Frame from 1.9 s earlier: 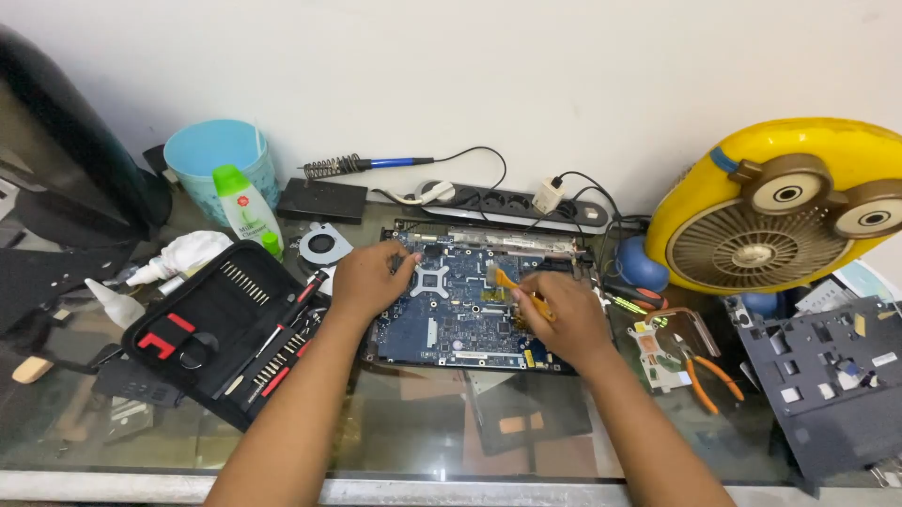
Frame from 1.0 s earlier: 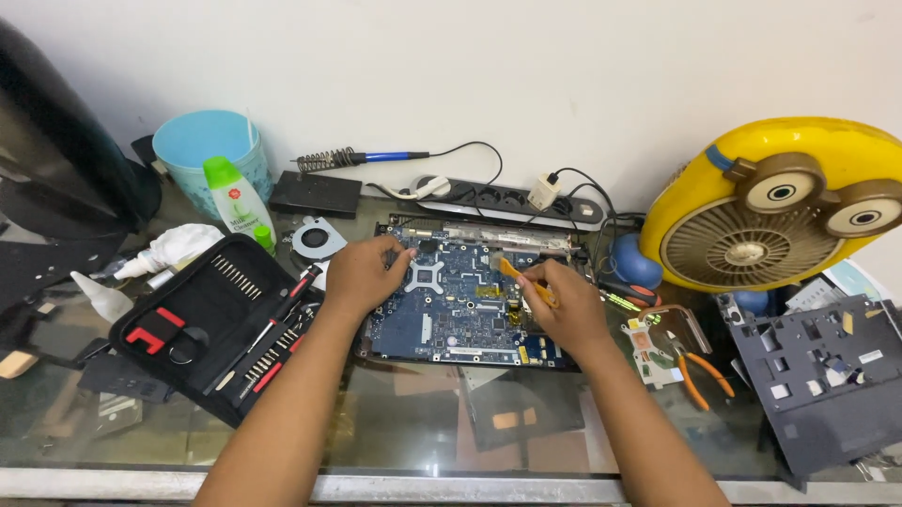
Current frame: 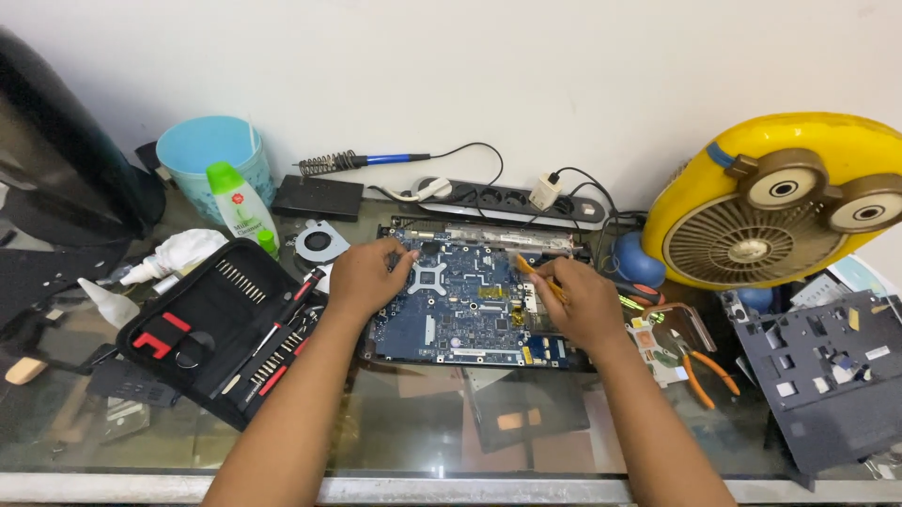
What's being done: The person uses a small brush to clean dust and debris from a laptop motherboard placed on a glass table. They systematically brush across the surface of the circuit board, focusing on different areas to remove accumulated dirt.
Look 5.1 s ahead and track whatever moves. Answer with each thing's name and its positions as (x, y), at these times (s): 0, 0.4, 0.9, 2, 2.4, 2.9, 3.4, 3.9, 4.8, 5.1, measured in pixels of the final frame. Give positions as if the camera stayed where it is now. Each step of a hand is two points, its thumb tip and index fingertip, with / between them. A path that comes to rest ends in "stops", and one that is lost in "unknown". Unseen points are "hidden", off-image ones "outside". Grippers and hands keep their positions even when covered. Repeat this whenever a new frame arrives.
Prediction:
small orange-handled brush: (538, 277) (535, 279) (530, 284) (519, 290) (519, 287) (514, 291) (524, 279) stops
left hand: (411, 256)/(405, 262) (410, 255)/(405, 263) (412, 256)/(406, 263) (416, 262)/(417, 247) (415, 262)/(415, 247) (427, 274)/(430, 255) (428, 280)/(434, 265) (402, 272)/(433, 265) (421, 276)/(422, 274) (422, 274)/(421, 273)
right hand: (534, 278)/(541, 278) (533, 287)/(532, 283) (526, 292)/(522, 285) (514, 301)/(513, 294) (516, 298)/(516, 292) (508, 302)/(509, 299) (520, 290)/(519, 286) stops

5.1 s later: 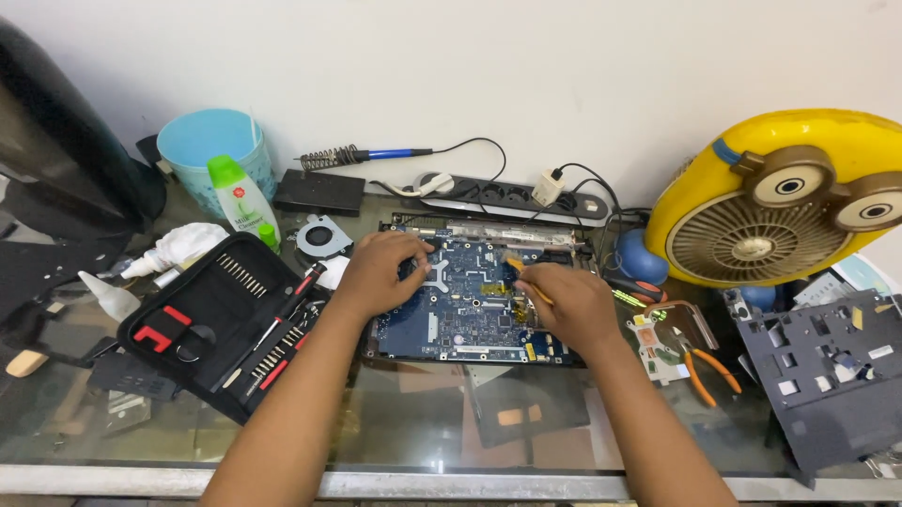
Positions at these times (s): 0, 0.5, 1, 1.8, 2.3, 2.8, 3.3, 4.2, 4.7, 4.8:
right hand: (521, 284)/(522, 280) (517, 289)/(518, 286) (515, 294)/(518, 292) (507, 297)/(512, 298) (510, 296)/(509, 294) (510, 294)/(512, 291) (511, 293)/(512, 292) (509, 298)/(508, 295) (513, 298)/(513, 295) (514, 292)/(512, 288)

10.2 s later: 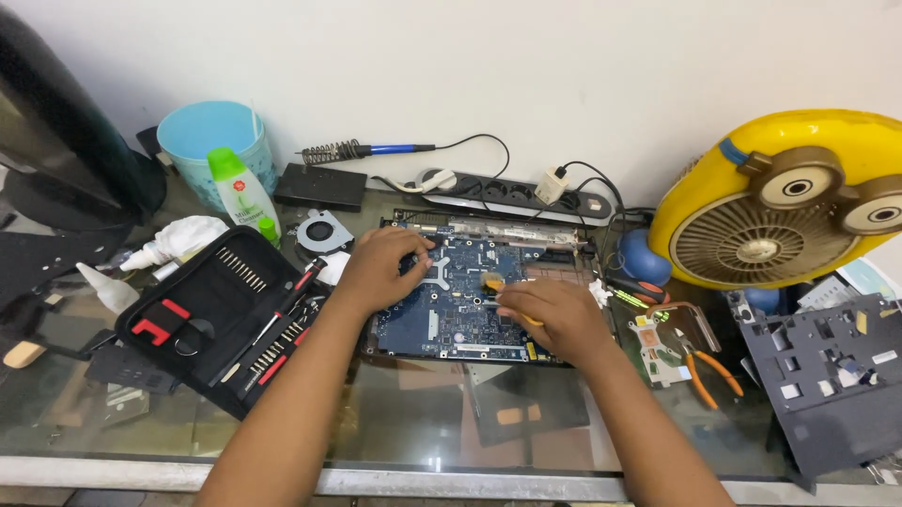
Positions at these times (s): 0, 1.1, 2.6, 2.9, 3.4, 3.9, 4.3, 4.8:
small orange-handled brush: (507, 296) (500, 277) (494, 265) (491, 268) (482, 278) (482, 280) (493, 268) (480, 281)
right hand: (503, 309)/(496, 302) (506, 295)/(496, 286) (521, 284)/(503, 274) (513, 290)/(499, 279) (509, 299)/(491, 288) (501, 306)/(484, 291) (510, 293)/(497, 277) (507, 307)/(484, 288)

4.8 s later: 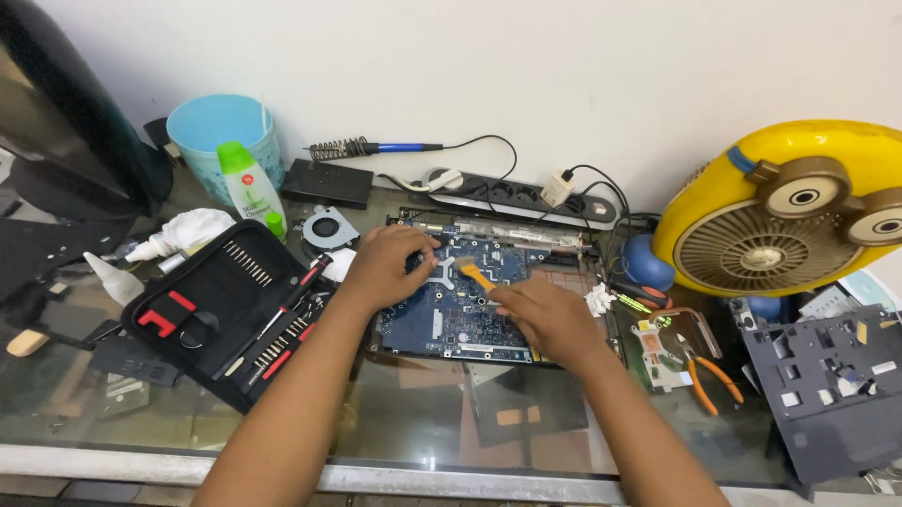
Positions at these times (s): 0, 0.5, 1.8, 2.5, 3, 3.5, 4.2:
small orange-handled brush: (485, 283) (484, 276) (490, 285) (499, 292) (484, 277) (445, 260) (450, 265)
left hand: (432, 262)/(429, 264) (433, 262)/(430, 263) (434, 263)/(430, 265) (434, 262)/(430, 264) (431, 257)/(427, 260) (416, 241)/(413, 246) (400, 229)/(409, 243)
right hand: (511, 310)/(489, 290) (507, 302)/(491, 288) (510, 306)/(495, 295) (517, 312)/(503, 299) (505, 301)/(492, 288) (463, 281)/(446, 266) (467, 288)/(454, 275)

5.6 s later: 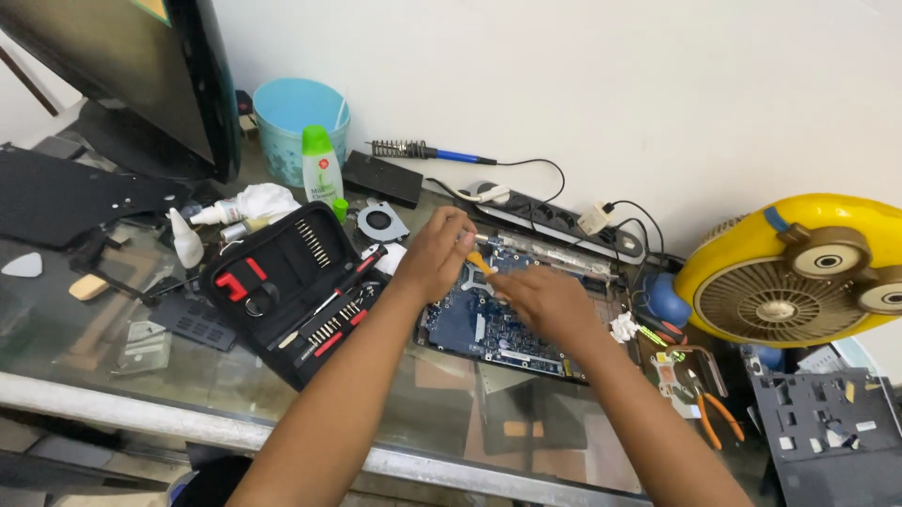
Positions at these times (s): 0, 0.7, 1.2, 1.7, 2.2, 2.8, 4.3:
small orange-handled brush: (485, 269) (499, 278) (486, 296) (482, 324) (505, 330) (533, 331) (505, 355)
right hand: (510, 296)/(490, 280) (523, 307)/(505, 290) (505, 325)/(491, 310) (506, 347)/(487, 335) (522, 353)/(509, 341) (520, 352)/(540, 350) (490, 384)/(499, 376)

